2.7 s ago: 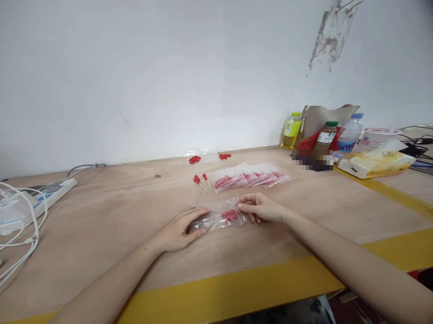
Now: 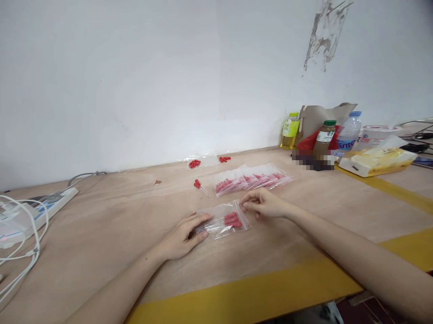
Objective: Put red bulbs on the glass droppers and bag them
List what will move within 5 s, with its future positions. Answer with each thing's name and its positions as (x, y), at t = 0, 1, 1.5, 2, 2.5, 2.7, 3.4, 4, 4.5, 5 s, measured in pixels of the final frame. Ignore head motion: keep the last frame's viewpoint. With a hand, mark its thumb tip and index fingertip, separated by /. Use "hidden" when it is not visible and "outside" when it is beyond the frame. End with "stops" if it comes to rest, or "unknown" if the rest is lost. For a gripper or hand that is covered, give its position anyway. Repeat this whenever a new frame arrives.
glass dropper with red bulb: (202, 187) (205, 186) (243, 173) (256, 190) (239, 206) (235, 209) (226, 214) hidden hidden hidden
glass dropper with red bulb: (201, 190) (201, 190) (201, 190) (201, 190) (201, 190) (201, 190) (201, 190) (201, 190) (212, 176) (254, 190)
right hand: (244, 204)/(241, 205) (204, 195)/(204, 190) (237, 181)/(244, 163) (252, 186)/(263, 180) (246, 203)/(249, 199) (243, 211)/(243, 205) (235, 213)/(232, 212) (215, 191)/(212, 189) (211, 176)/(209, 163) (255, 186)/(261, 178)

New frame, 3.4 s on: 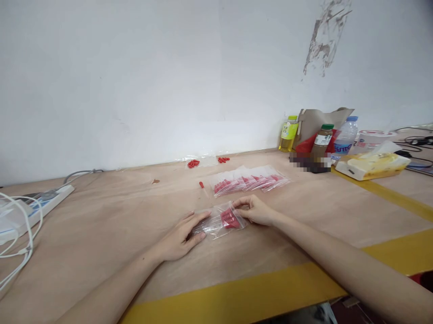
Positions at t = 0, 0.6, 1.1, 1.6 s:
glass dropper with red bulb: (204, 191) (204, 191) (206, 175) (251, 192)
left hand: (204, 234)/(211, 214) (204, 235)/(216, 221) stops
right hand: (233, 214)/(230, 212) (213, 191)/(211, 189) (209, 177)/(208, 163) (253, 188)/(259, 179)

